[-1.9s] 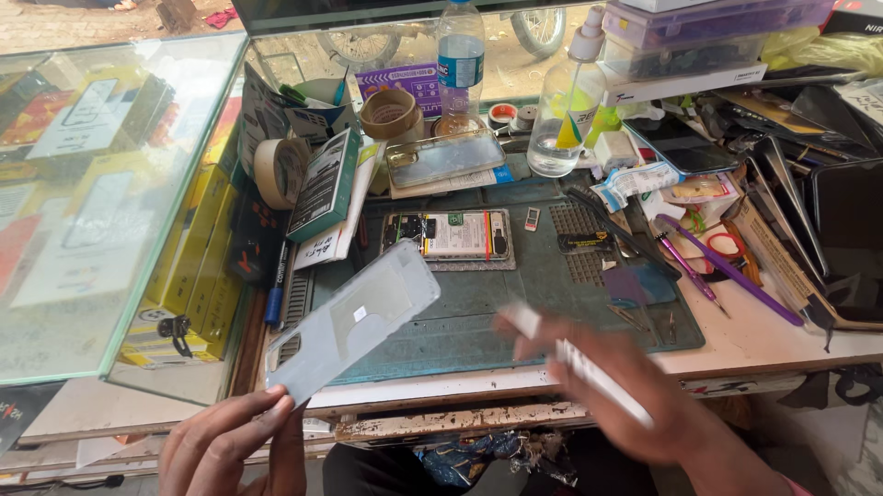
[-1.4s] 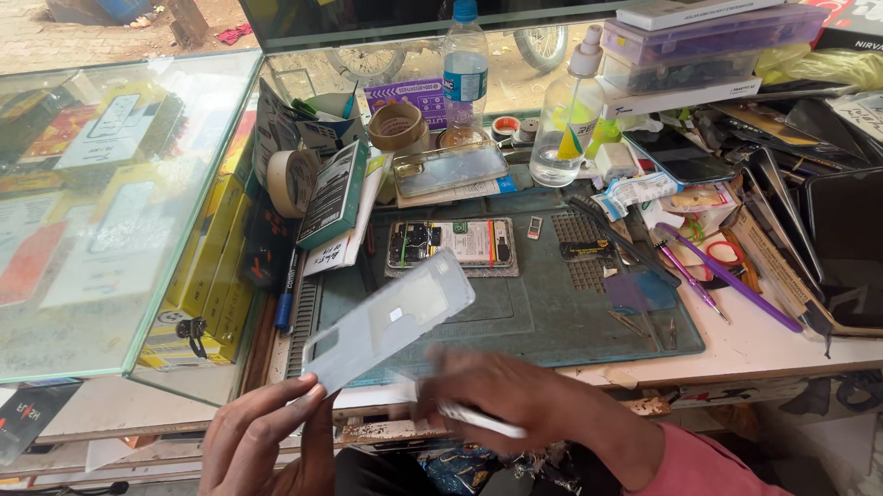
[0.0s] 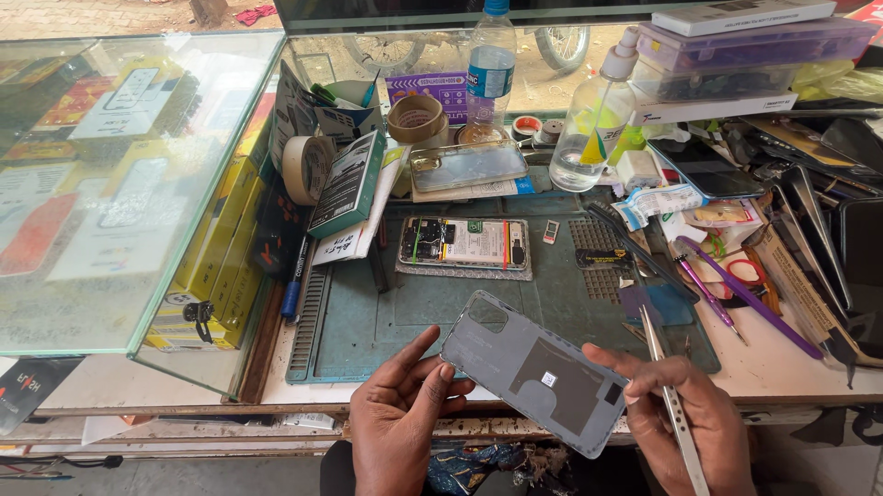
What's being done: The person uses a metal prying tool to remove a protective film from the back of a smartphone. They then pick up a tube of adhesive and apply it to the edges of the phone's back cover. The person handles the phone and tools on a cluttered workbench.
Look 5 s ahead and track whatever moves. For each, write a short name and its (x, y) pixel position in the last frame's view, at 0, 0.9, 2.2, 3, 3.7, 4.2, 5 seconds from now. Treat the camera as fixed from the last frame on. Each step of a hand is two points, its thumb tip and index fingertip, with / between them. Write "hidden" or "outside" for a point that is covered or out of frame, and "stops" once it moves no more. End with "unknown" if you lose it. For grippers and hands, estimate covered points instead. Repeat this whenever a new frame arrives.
phone back cover, grey inside and white outside: (534, 372) (514, 381) (507, 321) (501, 323) (511, 325) (511, 325) (519, 331)
metal tweezers: (673, 404) (632, 436) (502, 348) (497, 350) (612, 330) (569, 424) (656, 344)
left hand: (445, 371)/(431, 328) (444, 359)/(434, 317) (447, 369)/(444, 353) (451, 372)/(444, 355) (451, 368)/(446, 351) (571, 441)/(545, 415) (530, 360)/(525, 294)
right hand: (627, 400)/(636, 391) (589, 434)/(604, 440) (532, 353)/(489, 320) (525, 362)/(499, 339) (599, 341)/(585, 312) (602, 434)/(580, 405) (658, 358)/(647, 316)

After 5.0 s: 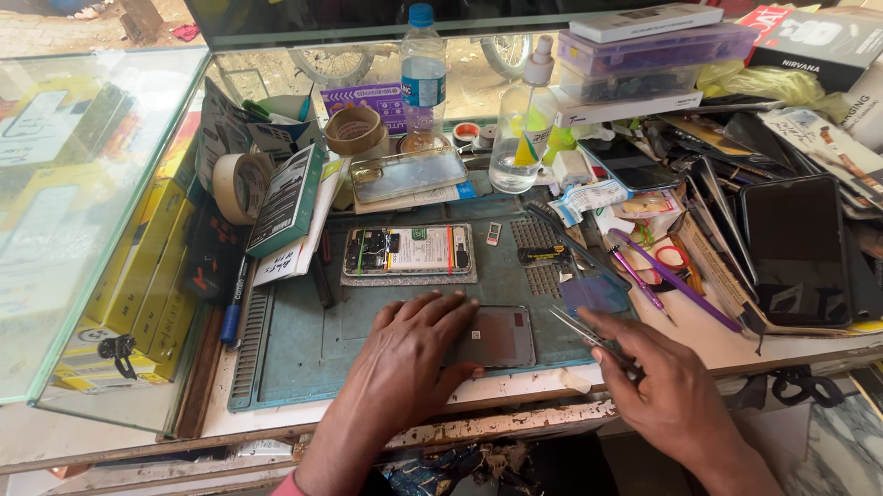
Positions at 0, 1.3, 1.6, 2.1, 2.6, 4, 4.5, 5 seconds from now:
phone back cover, grey inside and white outside: (466, 339) (438, 344) stops
metal tweezers: (596, 340) (515, 322) (518, 323) (516, 323) (519, 319) (515, 324) (530, 329) (525, 329)
left hand: (479, 367)/(471, 302) (493, 392)/(470, 338) stops
right hand: (599, 353)/(586, 314) (543, 357)/(519, 318) (545, 349)/(525, 318) (539, 355)/(520, 319) (543, 352)/(524, 318) (544, 348)/(521, 322) (549, 350)/(530, 324) (541, 350)/(522, 326)

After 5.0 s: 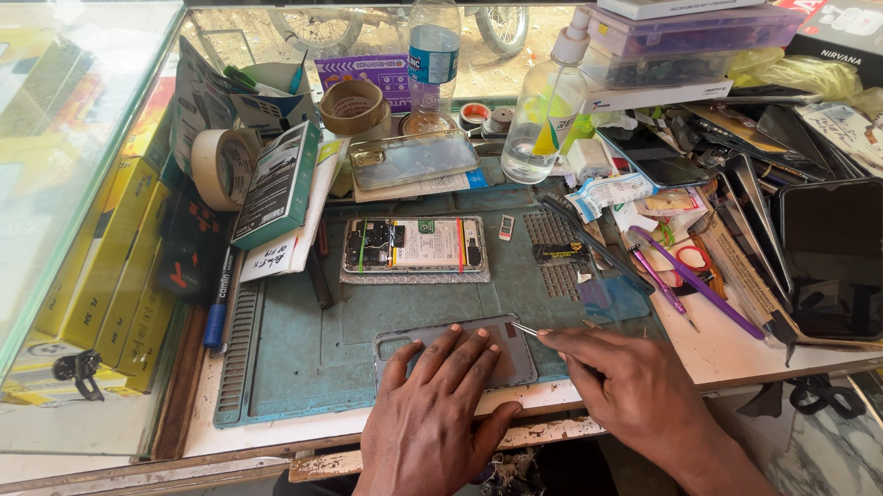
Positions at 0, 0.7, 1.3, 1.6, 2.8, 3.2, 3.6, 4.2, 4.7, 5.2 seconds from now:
metal tweezers: (549, 339) (543, 335) (544, 336) (542, 331) (541, 332) (541, 333) (537, 332) (569, 340) (568, 310) (514, 304)
right hand: (567, 362)/(546, 335) (568, 363)/(549, 338) (568, 361)/(547, 332) (567, 360)/(549, 332) (569, 368)/(547, 327) (568, 371)/(546, 328) (561, 368)/(545, 336) (567, 354)/(548, 323) (562, 316)/(557, 295) (515, 316)/(533, 308)

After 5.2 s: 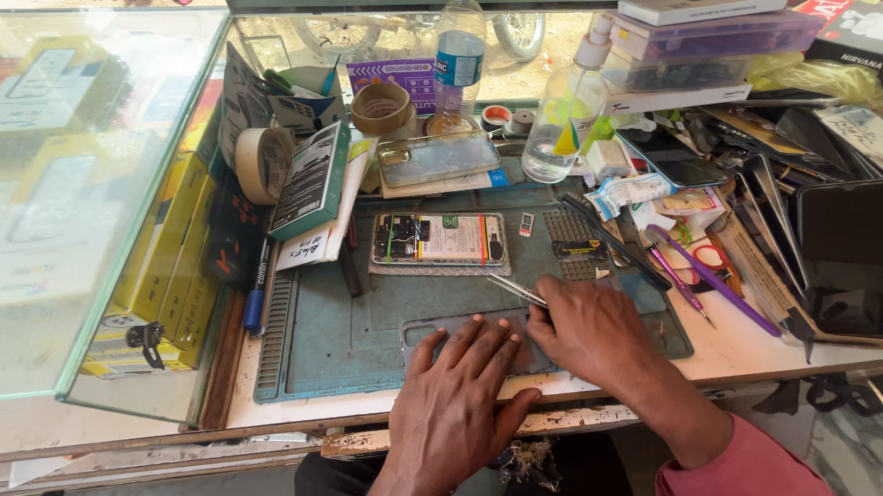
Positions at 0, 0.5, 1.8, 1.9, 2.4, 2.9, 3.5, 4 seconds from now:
phone back cover, grey inside and white outside: (477, 346) (476, 345) (484, 354) (484, 354) (488, 353) (492, 364) stops
metal tweezers: (535, 298) (594, 308) (553, 432) (550, 437) (634, 325) (615, 344) (633, 365) (625, 365)
left hand: (532, 394)/(507, 337) (527, 395)/(512, 344) (525, 438)/(504, 435) (520, 442)/(497, 449) (522, 405)/(512, 349) (522, 404)/(516, 368) (522, 411)/(502, 378) (523, 408)/(501, 376)
right hand: (536, 309)/(555, 302) (570, 313)/(596, 326) (560, 456)/(550, 428) (563, 458)/(558, 434) (648, 336)/(639, 304) (595, 358)/(593, 333) (601, 368)/(595, 351) (596, 372)/(589, 354)

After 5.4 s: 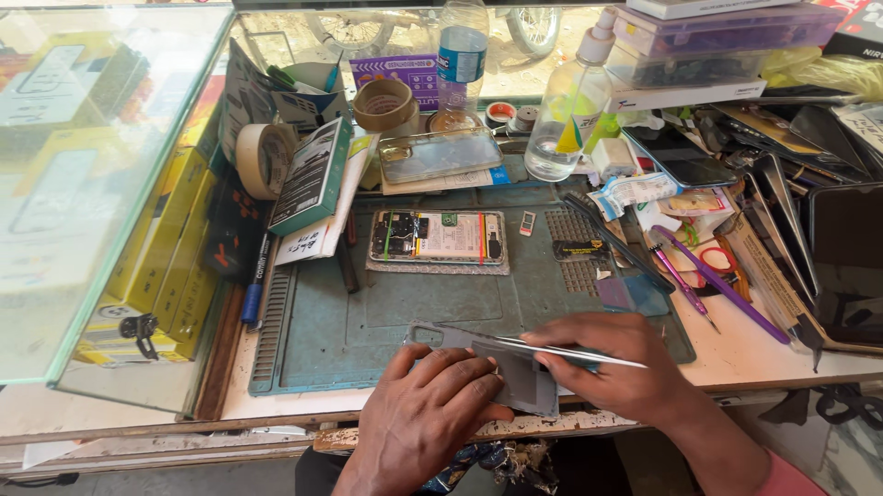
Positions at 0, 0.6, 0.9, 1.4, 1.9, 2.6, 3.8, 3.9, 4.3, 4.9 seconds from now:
metal tweezers: (571, 353) (560, 345) (539, 342) (527, 340) (499, 341) (484, 333) (473, 335) (472, 336) (565, 308) (573, 309)
left hand: (507, 416)/(495, 378) (504, 417)/(493, 382) (503, 416)/(492, 382) (502, 416)/(489, 383) (501, 417)/(488, 385) (501, 418)/(487, 388) (501, 421)/(490, 390) (501, 421)/(490, 389) (500, 424)/(484, 404) (486, 428)/(464, 382)
right hand: (547, 363)/(537, 337) (532, 354)/(525, 336) (520, 354)/(505, 333) (506, 351)/(498, 332) (483, 350)/(470, 331) (469, 343)/(453, 325) (459, 341)/(447, 326) (455, 343)/(446, 329) (511, 299)/(517, 295) (506, 417)/(505, 332)

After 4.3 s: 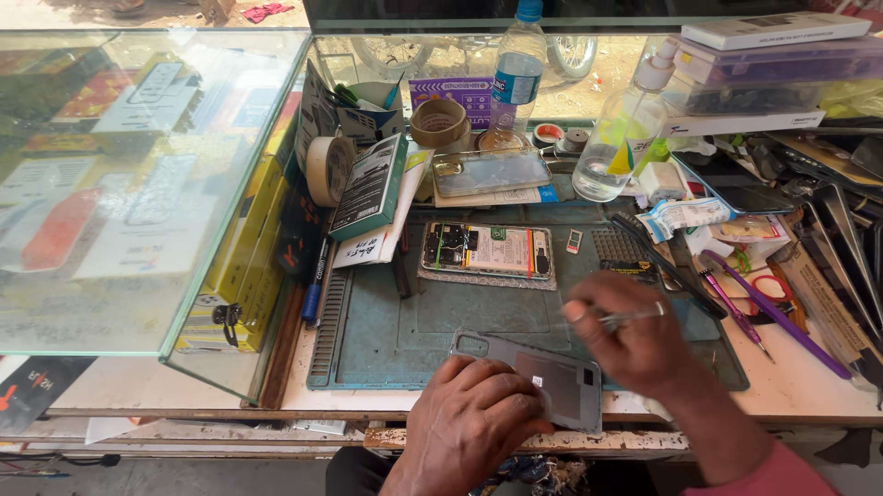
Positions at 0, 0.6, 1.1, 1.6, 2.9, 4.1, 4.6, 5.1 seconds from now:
phone back cover, grey inside and white outside: (527, 380) (521, 371) (527, 335) (523, 326) (551, 364) (510, 355) (516, 353) (516, 353)
opened smartphone with rubber bands: (487, 251) (487, 251) (487, 251) (487, 251) (487, 251) (482, 250) (510, 218) (573, 175)
left hand: (547, 429)/(532, 408) (534, 432)/(513, 385) (443, 376)/(431, 375) (455, 369)/(430, 336) (533, 393)/(529, 376) (486, 403)/(469, 350) (488, 397)/(470, 344) (493, 396)/(472, 344)
right hand: (562, 307)/(567, 304) (553, 422)/(551, 340) (578, 349)/(574, 335) (560, 351)/(565, 323) (583, 410)/(592, 379) (498, 290)/(486, 213) (524, 250)/(505, 200) (624, 153)/(540, 163)

